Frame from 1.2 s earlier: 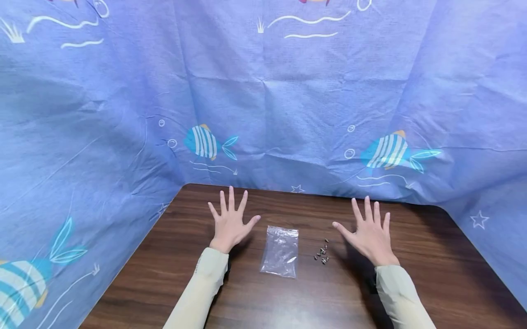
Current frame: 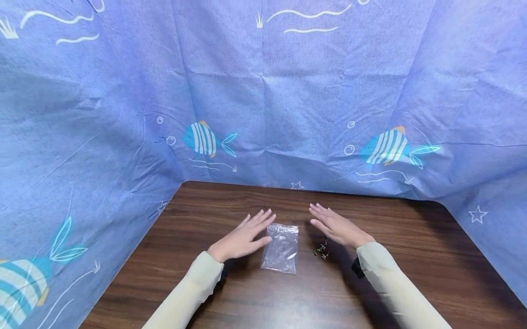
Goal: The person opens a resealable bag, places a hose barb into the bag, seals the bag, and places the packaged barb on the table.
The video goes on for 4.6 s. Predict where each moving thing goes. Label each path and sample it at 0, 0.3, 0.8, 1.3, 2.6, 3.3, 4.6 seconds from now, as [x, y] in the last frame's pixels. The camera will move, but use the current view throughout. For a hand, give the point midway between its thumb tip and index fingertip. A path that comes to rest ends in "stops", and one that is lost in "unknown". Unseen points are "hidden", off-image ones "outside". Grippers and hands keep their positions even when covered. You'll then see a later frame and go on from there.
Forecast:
clear resealable plastic bag: [281, 248] [281, 248] [281, 247] [280, 243] [276, 234] stops
left hand: [273, 229] [284, 251] [290, 264] [285, 263] [275, 247] [278, 242] [293, 239]
right hand: [312, 216] [302, 226] [293, 236] [296, 240] [298, 254] [300, 247] [297, 235]

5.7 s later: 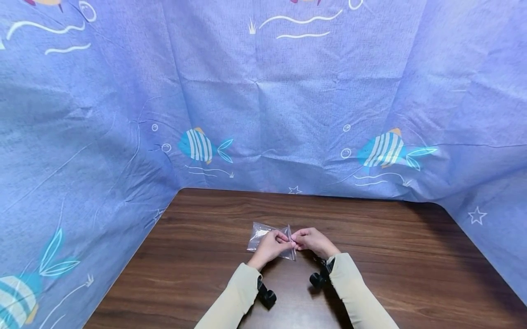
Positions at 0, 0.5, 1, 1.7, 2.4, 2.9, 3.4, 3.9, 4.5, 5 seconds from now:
left hand: [291, 246] [291, 246] [290, 246] [289, 247] [288, 246] [287, 245] [284, 242] [280, 239] [275, 240] [274, 244]
right hand: [291, 242] [291, 242] [292, 242] [290, 243] [292, 243] [292, 243] [294, 242] [300, 242] [304, 242] [306, 242]

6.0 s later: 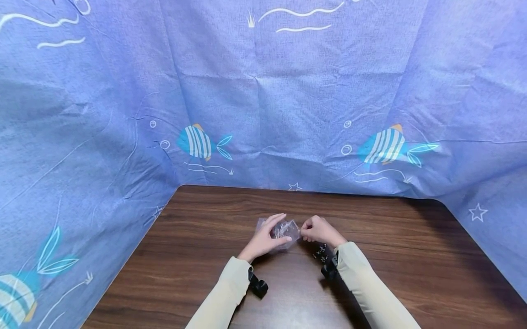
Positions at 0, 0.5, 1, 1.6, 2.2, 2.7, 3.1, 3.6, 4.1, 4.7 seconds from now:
small metal hose barb: hidden hidden hidden [325, 239] [325, 239] [324, 240] [324, 238] [319, 236] [310, 231] [296, 229]
right hand: [303, 237] [302, 238] [304, 236] [320, 235] [326, 239] [326, 241] [326, 240] [322, 236] [312, 230] [301, 230]

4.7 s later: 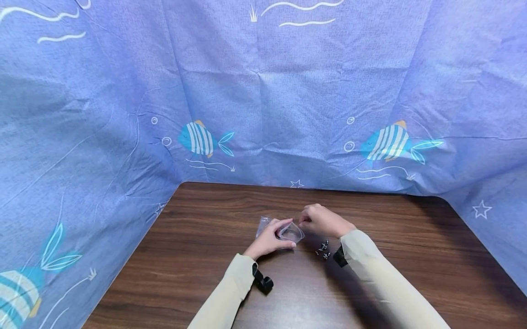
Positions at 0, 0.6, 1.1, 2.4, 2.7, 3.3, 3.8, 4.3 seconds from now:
small metal hose barb: [299, 226] [291, 232] stops
small metal hose barb: [327, 242] [327, 242] [327, 242] [327, 243] [327, 242] [321, 236] [311, 231] [300, 226]
right hand: [303, 227] [298, 228] [309, 233] [331, 245] [332, 245] [324, 237] [314, 232] [303, 230]

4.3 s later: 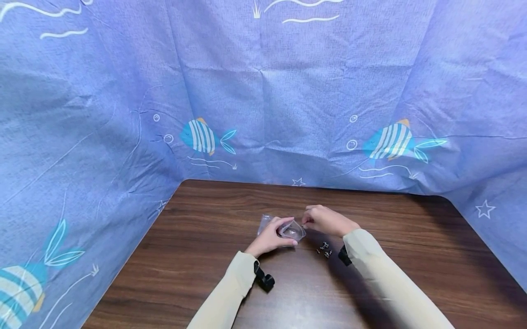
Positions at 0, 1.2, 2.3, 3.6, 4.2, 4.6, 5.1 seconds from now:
small metal hose barb: [325, 244] [325, 244] [325, 243] [322, 241] [316, 233] [307, 230] [298, 226]
right hand: [305, 228] [308, 232] [325, 245] [325, 243] [318, 235] [308, 232] [300, 230]

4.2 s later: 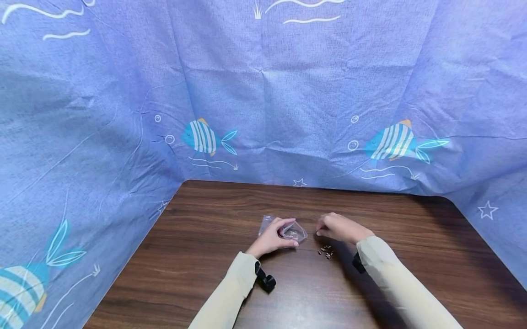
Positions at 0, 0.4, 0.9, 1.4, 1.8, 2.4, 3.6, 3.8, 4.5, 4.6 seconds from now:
small metal hose barb: [317, 234] [308, 231] [299, 227] [297, 227] hidden hidden hidden hidden hidden hidden
right hand: [320, 236] [309, 232] [301, 231] [299, 231] [302, 232] [316, 239] [332, 251] stops

